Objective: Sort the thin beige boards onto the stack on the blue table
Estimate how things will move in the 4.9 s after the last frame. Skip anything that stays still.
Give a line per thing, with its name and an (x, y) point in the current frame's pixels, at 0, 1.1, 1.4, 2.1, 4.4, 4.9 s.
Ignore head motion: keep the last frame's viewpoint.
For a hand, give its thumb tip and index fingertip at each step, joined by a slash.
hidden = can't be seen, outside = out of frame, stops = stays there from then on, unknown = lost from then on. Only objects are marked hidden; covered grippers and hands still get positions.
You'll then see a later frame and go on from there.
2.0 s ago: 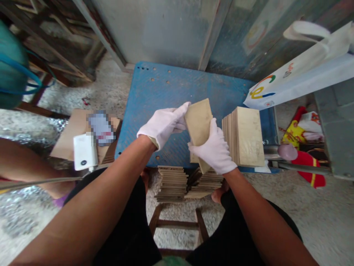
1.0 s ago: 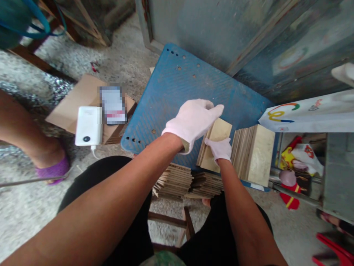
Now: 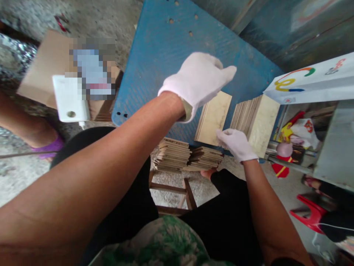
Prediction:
thin beige board: (194, 168) (194, 168) (194, 170) (193, 179) (223, 120) (217, 114)
left hand: (235, 68)/(220, 88) (247, 97)/(229, 97) (246, 102)/(228, 100) (245, 109)/(229, 110) unknown
right hand: (218, 131)/(219, 141) (203, 174)/(204, 169) (202, 174)/(204, 169) (199, 182)/(200, 178) (207, 125)/(234, 120) (202, 121)/(227, 116)

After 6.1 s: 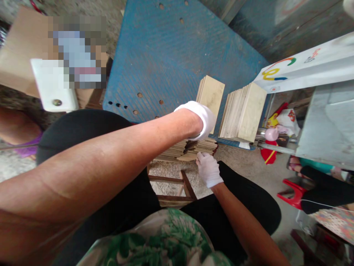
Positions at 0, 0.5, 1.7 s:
left hand: (201, 137)/(202, 133) (200, 138)/(202, 134) (199, 150)/(200, 146)

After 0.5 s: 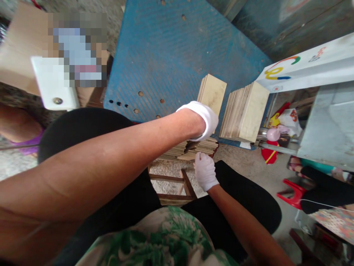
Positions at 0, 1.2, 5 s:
thin beige board: (190, 156) (195, 161) (212, 98)
left hand: (202, 137)/(204, 133) (200, 150)/(201, 145) (203, 137)/(204, 132)
right hand: (198, 161)/(198, 157) (202, 163)/(203, 162) (193, 154)/(192, 147)

